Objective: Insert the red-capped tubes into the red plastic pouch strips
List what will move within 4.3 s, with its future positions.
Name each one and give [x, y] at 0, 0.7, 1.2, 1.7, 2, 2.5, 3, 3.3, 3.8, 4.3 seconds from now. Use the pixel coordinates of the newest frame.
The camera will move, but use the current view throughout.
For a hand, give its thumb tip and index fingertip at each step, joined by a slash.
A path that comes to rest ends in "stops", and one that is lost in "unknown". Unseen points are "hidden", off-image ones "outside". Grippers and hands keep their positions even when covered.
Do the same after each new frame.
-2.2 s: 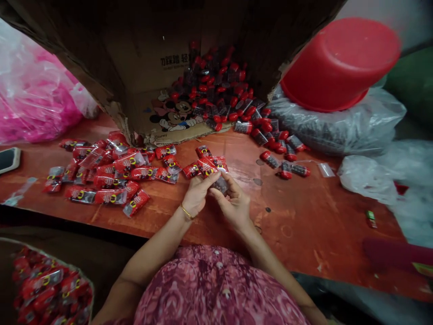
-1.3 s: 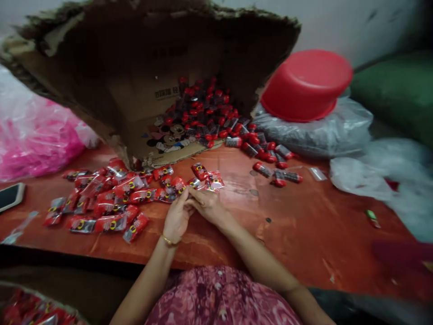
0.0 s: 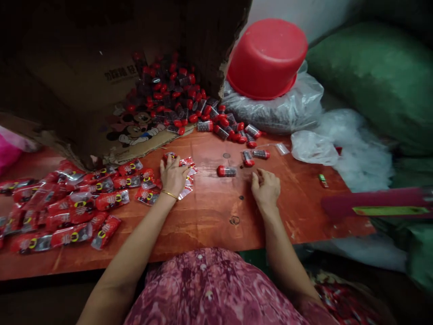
red-capped tube: [227, 172] [227, 172] [227, 172] [226, 170] [221, 184] [219, 202] [216, 201] [215, 201] [213, 200] [203, 189]
red printed plastic pouch: hidden [202, 177] [201, 185] [195, 186] [193, 186] [198, 188] [195, 187] [197, 190] [199, 192] [194, 182]
left hand: [190, 169]/[194, 169] [203, 183]/[204, 176] [206, 189]/[204, 193] [196, 183]/[195, 187] [193, 183]/[192, 187] [197, 185]/[197, 190] [193, 183]/[194, 187] [195, 184]/[195, 189] [198, 187]/[198, 191] [200, 186]/[199, 185]
right hand: [253, 174]/[255, 170] [208, 181]/[204, 181] [208, 191]/[206, 200] [228, 174]/[230, 163] [222, 187]/[225, 178] [220, 210]/[218, 199] [214, 207]/[213, 196] [214, 207]/[213, 196] [211, 208]/[209, 196] [204, 196]/[205, 186]

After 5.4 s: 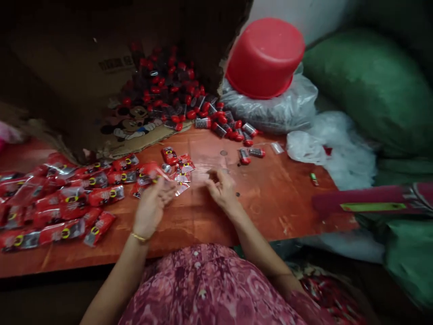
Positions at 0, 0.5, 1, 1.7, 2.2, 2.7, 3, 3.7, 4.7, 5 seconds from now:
red-capped tube: [153, 172] [112, 201] stops
red printed plastic pouch: [149, 171] [112, 201] stops
red-capped tube: [244, 157] [244, 157] [244, 157] [232, 162] [222, 165] [226, 171] [226, 171] [227, 172] [212, 206] [209, 199]
red printed plastic pouch: hidden hidden hidden hidden hidden [191, 173] [193, 182] [192, 184] [194, 192] [194, 190]
left hand: [159, 176]/[165, 183] [142, 177]/[147, 178] [154, 183]/[159, 174] [187, 187]/[187, 177] [191, 170]/[192, 170] [189, 179]/[189, 174] [196, 183]/[198, 185] [191, 179]/[190, 182] [194, 185]/[194, 190] [196, 186]/[195, 188]
right hand: [204, 178]/[209, 174] [231, 166]/[230, 168] [165, 122]/[165, 111] [214, 174]/[216, 165] [218, 172]/[216, 168] [201, 174]/[197, 178] [204, 181]/[201, 191] [227, 169]/[231, 171] [207, 214]/[203, 205] [205, 204]/[206, 197]

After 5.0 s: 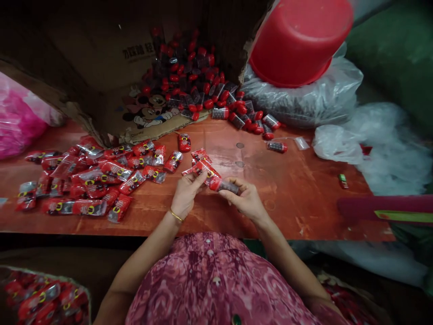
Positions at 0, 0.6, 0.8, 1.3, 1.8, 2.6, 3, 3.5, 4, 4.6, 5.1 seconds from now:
red-capped tube: [224, 186] [209, 180] [204, 180] [200, 170] [108, 153] [101, 157] stops
red printed plastic pouch: [210, 175] [195, 169] [191, 166] [189, 166] [108, 153] [101, 157] stops
red-capped tube: [276, 146] [276, 146] [276, 146] [276, 146] [270, 145] [237, 160] [237, 160] [236, 161] [230, 178] [222, 190] [219, 187]
red printed plastic pouch: hidden hidden hidden hidden hidden [206, 161] [208, 165] [202, 169] [199, 172] [199, 174] [205, 177]
left hand: [211, 173]/[209, 176] [207, 171]/[207, 170] [206, 171]/[209, 176] [201, 171]/[207, 178] [118, 149]/[139, 148] [202, 156]/[205, 154] [206, 171]/[208, 180] [202, 165]/[199, 171] [196, 167]/[196, 169] [198, 168]/[198, 173] [205, 173]/[205, 175]
right hand: [219, 192]/[220, 185] [210, 185]/[208, 182] [208, 185]/[209, 183] [195, 179]/[207, 181] [262, 143]/[270, 141] [216, 163]/[213, 162] [214, 163]/[216, 177] [226, 160]/[235, 164] [230, 180]/[229, 177] [221, 192]/[219, 191] [218, 190]/[217, 188]

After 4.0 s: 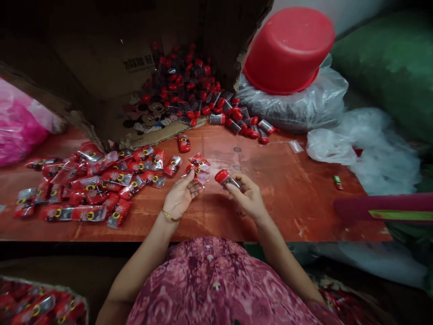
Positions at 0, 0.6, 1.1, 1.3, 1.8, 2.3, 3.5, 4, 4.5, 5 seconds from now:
red-capped tube: [228, 181] [221, 192] [217, 190] [217, 187] [212, 182] [210, 179] hidden hidden hidden hidden
red printed plastic pouch: [198, 176] [198, 177] [204, 180] [204, 173] [199, 169] [199, 166] hidden hidden hidden hidden
red-capped tube: hidden hidden hidden hidden hidden hidden [230, 126] [230, 160] stops
left hand: [195, 171]/[195, 173] [197, 172]/[197, 177] [204, 176]/[204, 179] [212, 181]/[207, 178] [209, 174]/[208, 179] [206, 172]/[207, 177] [167, 174]/[173, 177] [202, 164]/[203, 163] [206, 167]/[206, 166] [205, 159]/[207, 159]
right hand: [228, 183]/[227, 181] [219, 195]/[218, 194] [216, 193]/[216, 191] [215, 190]/[214, 187] [211, 184]/[212, 185] [209, 183]/[210, 181] [230, 129]/[234, 125] [233, 167]/[236, 159] [221, 174]/[218, 170] [217, 169]/[212, 168]

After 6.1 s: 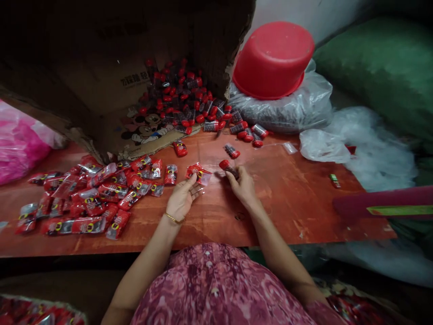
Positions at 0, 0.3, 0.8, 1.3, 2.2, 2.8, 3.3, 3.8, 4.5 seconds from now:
red-capped tube: [229, 169] [230, 188] [221, 189] [215, 186] [202, 183] [169, 169] hidden hidden hidden
red printed plastic pouch: [200, 174] [205, 180] [206, 181] [198, 175] [189, 179] [159, 166] hidden hidden hidden
red-capped tube: [232, 151] [232, 151] [232, 151] [232, 151] [232, 151] [232, 151] [228, 168] [230, 169] [235, 173]
red printed plastic pouch: hidden hidden hidden hidden hidden hidden hidden [199, 170] [211, 177]
left hand: [198, 172]/[197, 178] [202, 177]/[200, 182] [207, 180]/[205, 180] [207, 180]/[207, 184] [200, 178]/[200, 181] [166, 159]/[173, 164] [194, 165]/[193, 162] [200, 168]/[203, 170] unknown
right hand: [226, 171]/[229, 173] [227, 192]/[227, 189] [220, 190]/[221, 193] [213, 187]/[212, 188] [202, 186]/[201, 187] [196, 168]/[199, 172] [234, 171]/[226, 163] [226, 177]/[221, 174] [217, 171]/[216, 184]

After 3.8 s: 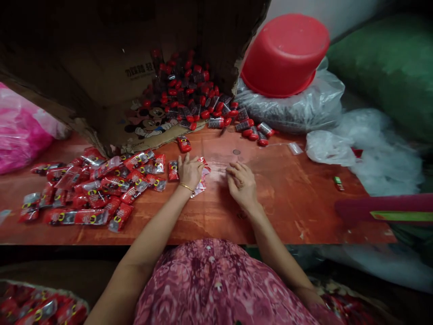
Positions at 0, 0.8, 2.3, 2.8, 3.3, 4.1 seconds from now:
red-capped tube: [234, 167] [240, 171] [236, 194] [229, 191] [219, 185] [208, 180]
red printed plastic pouch: [202, 167] [215, 174] [214, 178] [211, 178] [205, 172] [201, 167]
right hand: [230, 175]/[225, 172] [222, 168]/[220, 181] [236, 196]/[236, 193] [231, 193]/[230, 190] [218, 188]/[218, 187] [212, 182]/[210, 189]

